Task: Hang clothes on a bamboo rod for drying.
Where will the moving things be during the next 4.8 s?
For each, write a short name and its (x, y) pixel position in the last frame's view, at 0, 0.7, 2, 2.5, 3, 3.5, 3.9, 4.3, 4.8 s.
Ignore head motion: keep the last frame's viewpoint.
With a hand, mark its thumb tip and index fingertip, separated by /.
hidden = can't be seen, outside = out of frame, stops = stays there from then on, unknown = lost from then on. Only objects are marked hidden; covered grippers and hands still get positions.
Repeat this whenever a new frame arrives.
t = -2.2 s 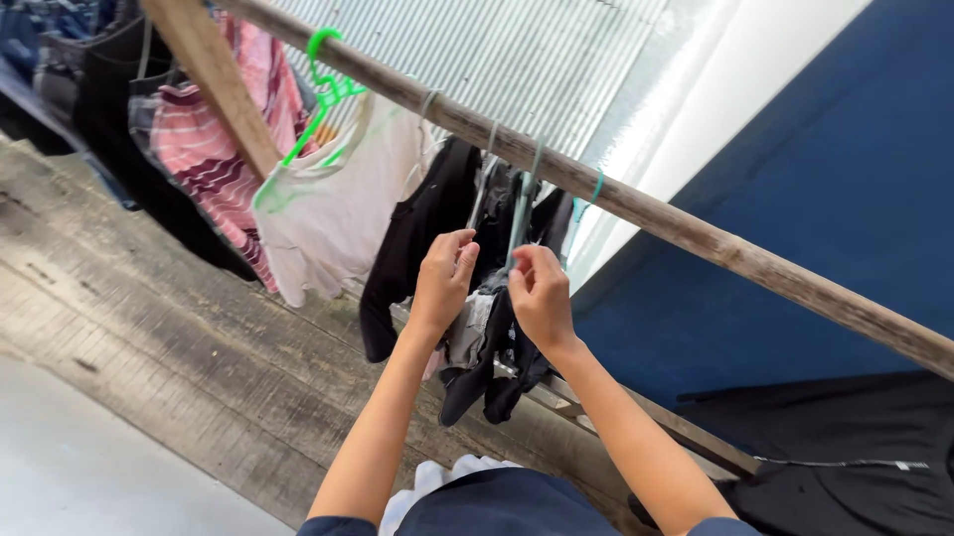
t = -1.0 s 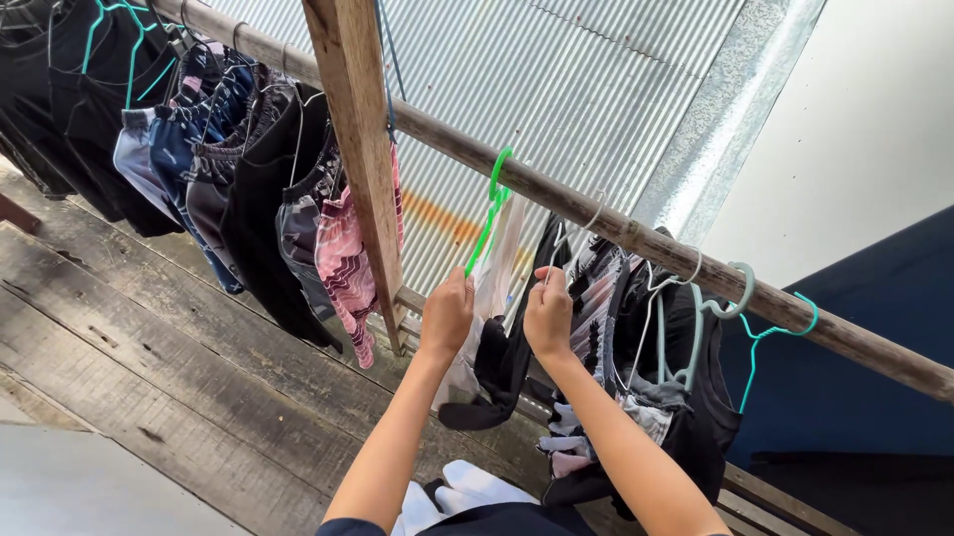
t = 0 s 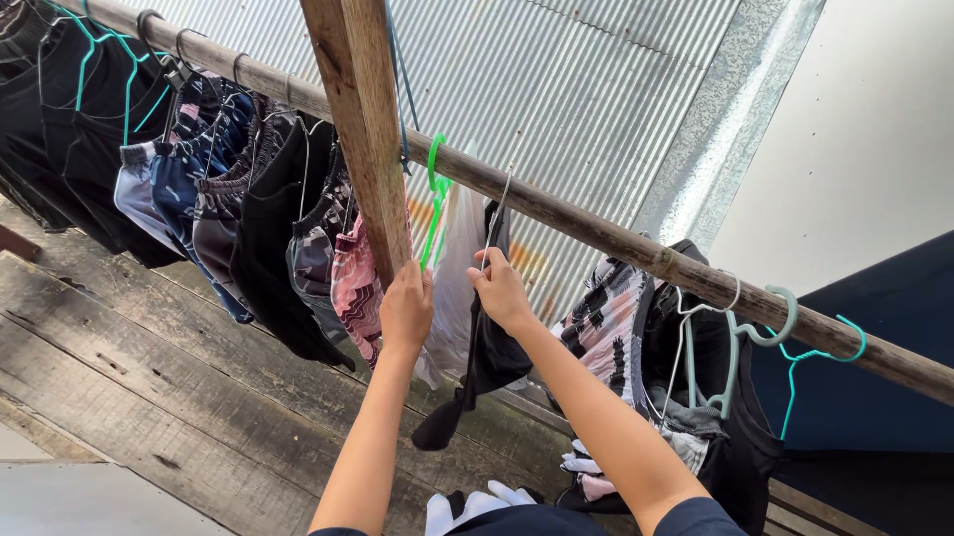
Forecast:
white shirt on bright green hanger: (452, 268) (438, 248) (455, 287) (458, 296) (458, 287) (448, 282) (455, 256) (451, 282) (456, 268)
black garment on white wire hanger: (489, 328) (480, 312) (501, 315) (494, 307) (500, 301) (498, 286) (487, 280) (482, 283) (492, 304)
left hand: (426, 268)/(417, 274) (458, 315)/(438, 308) (456, 371)/(458, 353) (461, 365)/(461, 348) (471, 358)/(460, 350) (471, 360)/(464, 342) (464, 321)/(461, 307) (444, 290)/(434, 269) (432, 280)/(421, 263)
right hand: (471, 271)/(479, 258) (477, 287)/(465, 269) (547, 328)/(537, 327) (509, 364)/(506, 362) (524, 322)/(520, 315) (512, 319)/(502, 310) (478, 285)/(494, 265) (499, 308)/(494, 270) (506, 320)/(513, 265)

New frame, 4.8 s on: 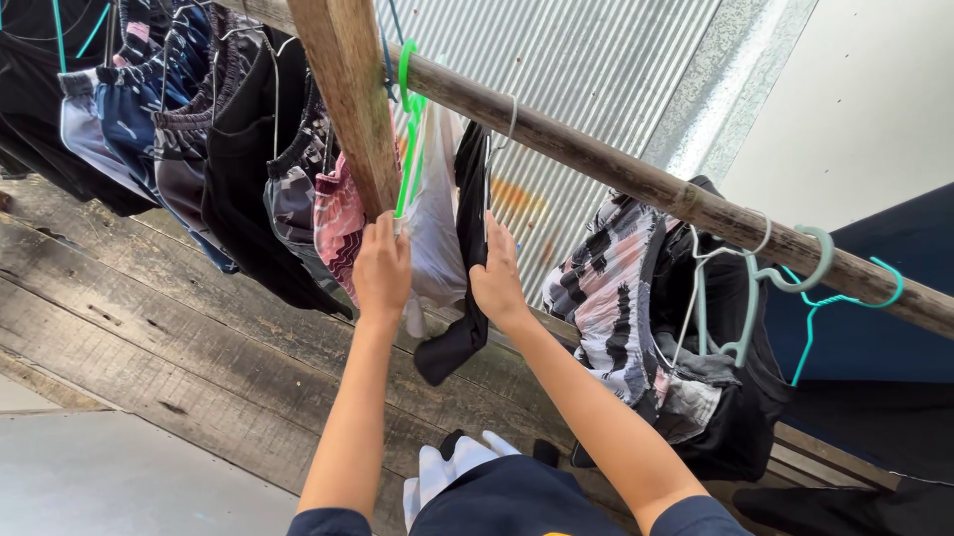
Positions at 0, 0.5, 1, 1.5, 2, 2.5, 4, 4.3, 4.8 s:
white shirt on bright green hanger: (429, 216) (558, 241) stops
black garment on white wire hanger: (471, 253) (607, 221) (652, 256) stops
pink and black patterned garment on white hanger: (611, 290) (611, 290) (658, 276) (621, 270) (545, 248) (578, 254) (710, 307) stops
black and grey garment on pale green hanger: (698, 350) (698, 350) (750, 326) (717, 331) (613, 293) (662, 305) stops
dark T-shirt on teal hanger: (753, 395) (753, 395) (753, 395) (753, 395) (753, 395) (753, 395) (599, 286) (614, 288) (594, 271)
left hand: (402, 230)/(389, 212) (534, 242)/(519, 221) (702, 297)/(685, 281) (612, 271)/(611, 276) (528, 253)/(525, 259) (594, 280)/(576, 255) (666, 317)/(652, 306) (695, 322)/(680, 306) (907, 362)/(901, 337)
right hand: (486, 269)/(491, 209) (586, 270)/(588, 231) (753, 279)/(767, 252) (696, 275)/(691, 274) (600, 252)/(599, 251) (652, 269)/(653, 237) (659, 234)/(647, 220) (727, 272)/(708, 258) (926, 366)/(904, 348)

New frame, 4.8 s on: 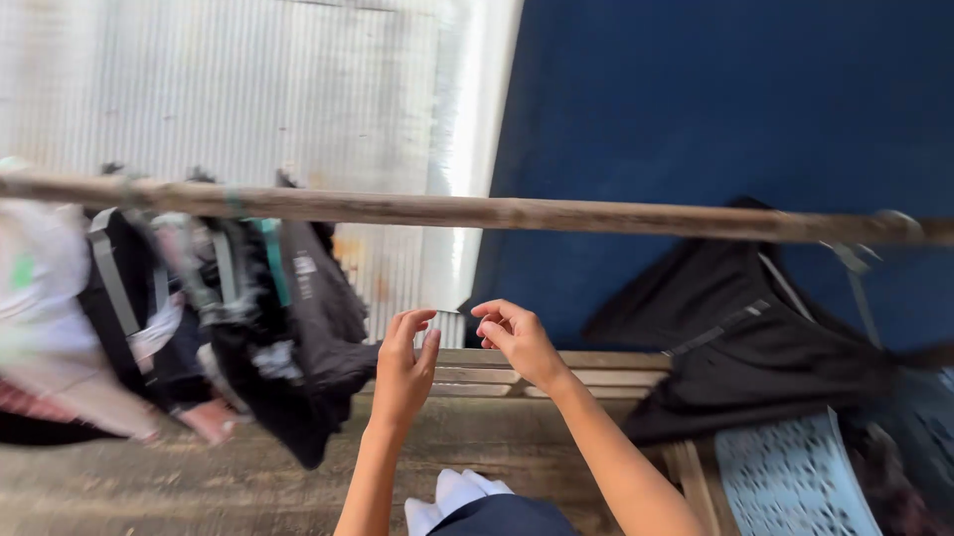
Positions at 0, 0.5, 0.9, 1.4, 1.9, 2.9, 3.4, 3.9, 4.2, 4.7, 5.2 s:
black shorts on grey hanger: (738, 342) (738, 342) (738, 342) (681, 322) (613, 324) (395, 353) (356, 372) (358, 367) (364, 369) (379, 386) (382, 386)
left hand: (435, 331)/(430, 313) (643, 316)/(645, 303) (803, 305)/(805, 288) (784, 293)/(788, 274) (662, 302)/(662, 286) (397, 345)/(389, 318) (324, 361)/(324, 335) (325, 369)/(325, 348) (331, 378)/(327, 361) (343, 389)/(337, 370) (335, 402)/(323, 382)
right hand: (485, 325)/(475, 315) (736, 317)/(726, 305) (875, 283)/(896, 259) (804, 280)/(796, 289) (696, 278)/(685, 294) (394, 315)/(390, 337) (320, 317)/(325, 333) (333, 325)/(327, 327) (333, 331)/(322, 321) (348, 344)/(329, 332) (351, 349)/(333, 346)

